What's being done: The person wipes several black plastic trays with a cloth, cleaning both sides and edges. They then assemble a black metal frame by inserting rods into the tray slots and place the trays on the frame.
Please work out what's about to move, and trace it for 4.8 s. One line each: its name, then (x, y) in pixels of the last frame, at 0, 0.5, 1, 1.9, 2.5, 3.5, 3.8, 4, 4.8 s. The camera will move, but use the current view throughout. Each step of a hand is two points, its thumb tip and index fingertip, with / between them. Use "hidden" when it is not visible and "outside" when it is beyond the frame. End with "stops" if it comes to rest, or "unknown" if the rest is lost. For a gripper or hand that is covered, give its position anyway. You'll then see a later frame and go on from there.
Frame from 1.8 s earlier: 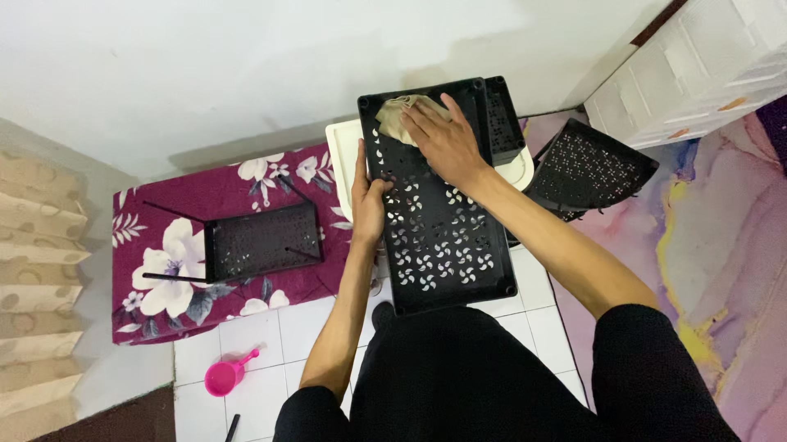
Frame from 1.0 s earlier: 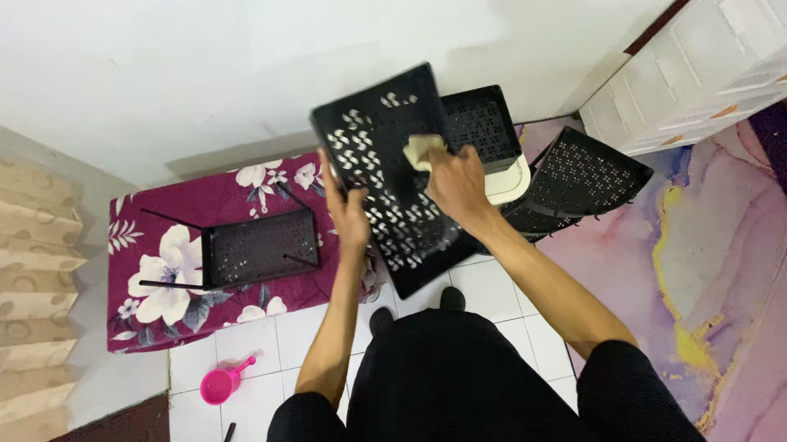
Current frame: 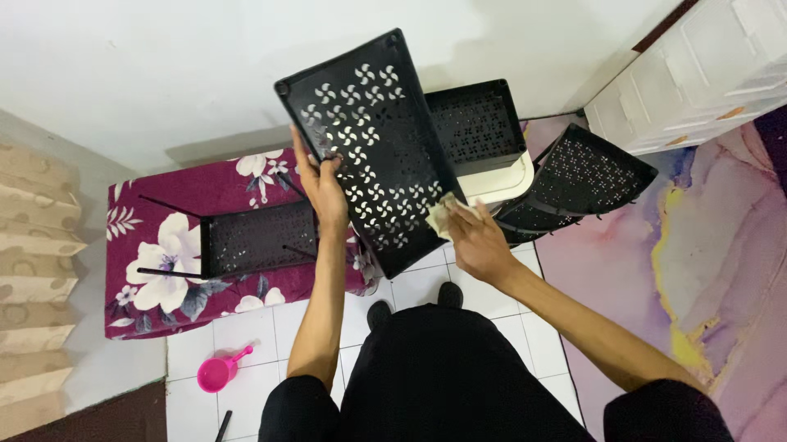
black perforated plastic tray: (373, 157) (444, 188) (410, 192) (372, 197) (395, 226) (426, 258) (404, 248) (376, 234) (303, 240)
pale yellow cloth: (449, 215) (446, 107) (409, 102) (344, 168) (376, 197) (343, 163) (318, 169) (291, 183) (228, 148)
left hand: (335, 165)/(293, 127) (394, 156)/(369, 124) (347, 169)/(324, 141) (305, 176)/(280, 144) (322, 210)/(286, 189) (355, 193)/(365, 162) (341, 200)/(336, 167) (326, 221)/(316, 189) (214, 181)/(232, 136)
right hand: (457, 233)/(435, 198) (439, 134)/(436, 94) (418, 135)/(396, 105) (350, 204)/(328, 164) (436, 196)/(460, 150) (453, 224)/(478, 178) (440, 220)/(457, 181) (417, 203)/(431, 167) (325, 212)/(343, 171)

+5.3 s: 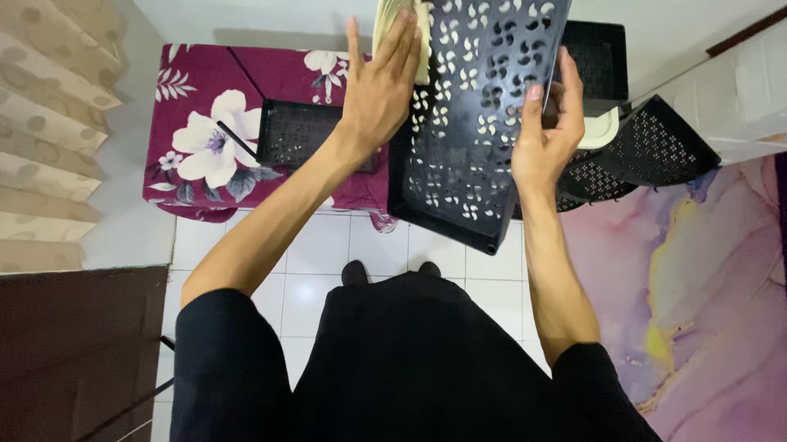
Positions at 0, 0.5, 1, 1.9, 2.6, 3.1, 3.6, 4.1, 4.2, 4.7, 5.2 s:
black perforated plastic tray: (475, 117) (521, 70) (527, 88) (487, 119) (456, 162) (493, 153) (478, 171) (475, 147) (464, 158) (440, 159) (446, 138)
pale yellow cloth: (403, 37) (412, 141) (422, 122) (435, 180) (450, 117) (397, 99) (392, 157) (418, 142) (423, 144) (438, 99) (410, 113)
left hand: (400, 73)/(410, 32) (414, 165)/(417, 142) (399, 144)/(405, 111) (421, 184)/(440, 168) (461, 158)/(468, 108) (388, 144)/(404, 105) (388, 148)/(402, 140) (417, 145)/(420, 128) (422, 146)/(427, 124) (436, 141)/(453, 106) (396, 150)/(419, 114)
right hand: (531, 86)/(561, 56) (612, 70)/(652, 46) (587, 88)/(618, 69) (555, 84)/(569, 75) (519, 130)/(505, 156) (594, 137)/(567, 167) (626, 103)/(565, 97) (513, 161)/(604, 99) (520, 163)/(566, 97) (519, 152)/(520, 172) (552, 151)/(544, 169)

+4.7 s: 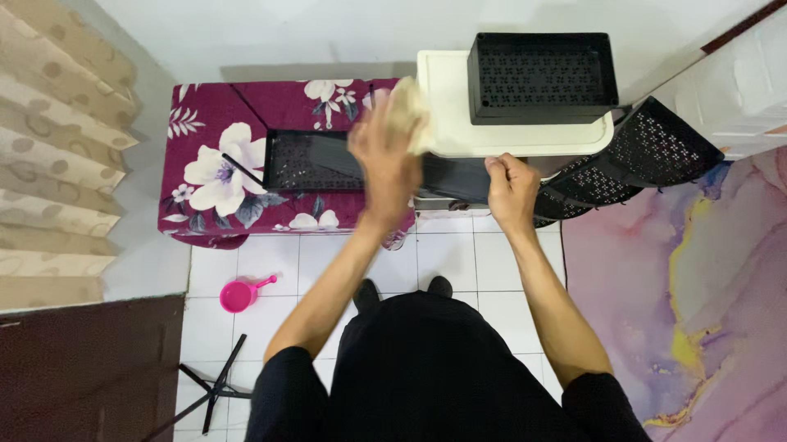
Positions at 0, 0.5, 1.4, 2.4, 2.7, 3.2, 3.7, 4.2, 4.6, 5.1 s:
black perforated plastic tray: (418, 171) (419, 150) (422, 151) (413, 142) (419, 151) (391, 149) (413, 189) (431, 156) (420, 205) (412, 144)
pale yellow cloth: (405, 115) (382, 130) (395, 121) (416, 139) (335, 97) (469, 170) (477, 177) (569, 100) (491, 118) (504, 122)
left hand: (409, 154)/(418, 121) (374, 166)/(390, 131) (375, 155)/(387, 120) (397, 168)/(427, 142) (334, 134)/(347, 95) (472, 206)/(486, 166) (401, 199)/(385, 163) (395, 185)/(385, 187) (399, 196)/(391, 200) (354, 172)/(367, 168)
right hand: (492, 158)/(495, 176) (520, 153)/(516, 172) (517, 155)/(513, 177) (512, 152)/(510, 178) (510, 150)/(510, 179) (506, 143)/(495, 165) (493, 149)/(484, 154) (551, 117)/(575, 96) (507, 134)/(493, 114) (501, 129)/(499, 108)

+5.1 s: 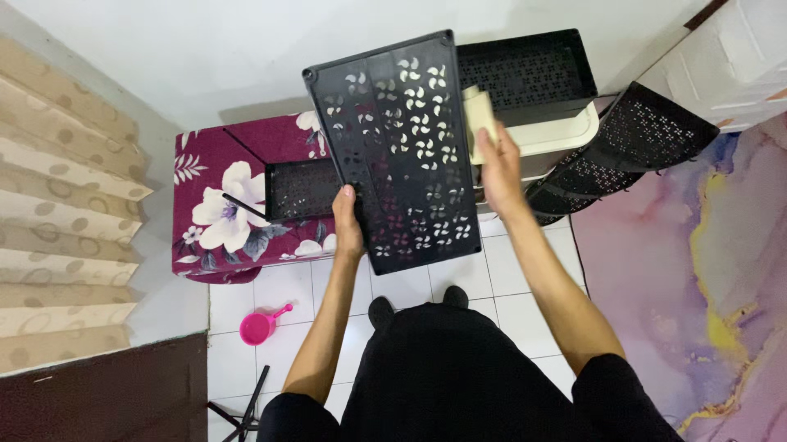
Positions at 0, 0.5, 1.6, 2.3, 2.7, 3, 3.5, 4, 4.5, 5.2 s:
black perforated plastic tray: (400, 153) (421, 172) (468, 159) (415, 161) (409, 166) (410, 180) (436, 179) (417, 176) (423, 161) (449, 165)
pale yellow cloth: (481, 122) (445, 155) (388, 191) (454, 138) (532, 131) (530, 140) (469, 154) (468, 142) (413, 166) (407, 186)
left hand: (347, 186)/(361, 181) (366, 190)/(293, 153) (356, 175)/(359, 194) (337, 190)/(328, 215) (276, 197)/(281, 208) (281, 196)/(293, 198) (369, 174)/(381, 170) (346, 168)/(368, 189) (353, 168)/(370, 189) (380, 161)/(398, 186)
right hand: (479, 128)/(475, 109) (442, 182)/(433, 142) (401, 210)/(375, 198) (471, 158)/(448, 134) (532, 127)/(523, 109) (510, 124)/(497, 131) (448, 151)/(464, 142) (465, 160)/(468, 124) (430, 191)/(404, 169) (418, 209)/(397, 187)

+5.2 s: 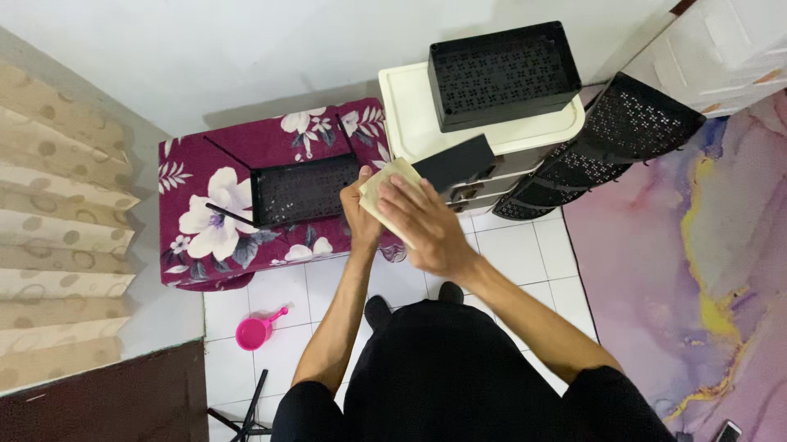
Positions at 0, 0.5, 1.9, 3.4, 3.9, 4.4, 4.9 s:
black perforated plastic tray: (437, 171) (425, 181) (381, 181) (350, 177) (322, 161) (320, 168) (287, 147)
pale yellow cloth: (393, 196) (512, 132) (491, 161) hidden (469, 122) stops
left hand: (366, 170)/(386, 194) (349, 164)/(360, 196) (357, 164)/(356, 185) (385, 219)/(374, 201) (305, 220)/(306, 211) (309, 234)/(310, 227) (228, 233)/(200, 221)
right hand: (407, 219)/(383, 199) (518, 149)/(525, 117) (493, 156)/(505, 133) (431, 207)/(438, 184) (395, 223)/(407, 210) (346, 239)/(345, 223) (319, 200)/(327, 193)

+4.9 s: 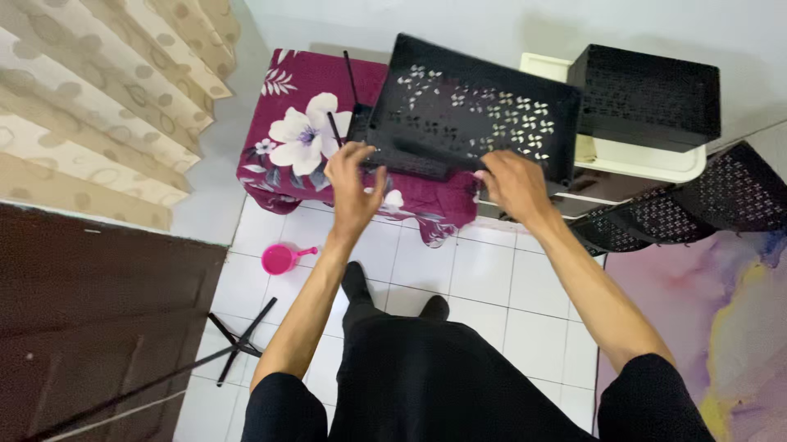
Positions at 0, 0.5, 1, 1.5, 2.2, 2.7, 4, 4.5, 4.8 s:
black perforated plastic tray: (475, 113) (427, 83) (413, 99) (410, 97) (414, 79) (449, 112) (449, 132) (476, 97) (483, 104)
black rack base with four rods: (396, 147) (396, 147) (384, 146) (380, 146) (358, 126) (292, 91) (319, 129) (330, 150) (342, 148)
left hand: (381, 170)/(369, 148) (324, 152)/(318, 139) (334, 145)/(333, 135) (338, 137)/(339, 128) (342, 102)/(345, 96) (358, 58)/(363, 38) (393, 124)/(393, 112) (401, 102)/(403, 90) (407, 81)/(404, 65)
right hand: (477, 174)/(491, 171) (426, 133)/(434, 130) (418, 138)/(425, 137) (414, 138)/(418, 136) (428, 133)/(438, 120) (446, 155)/(455, 147) (444, 181)/(449, 171) (496, 143)/(508, 126) (492, 119)/(513, 97)

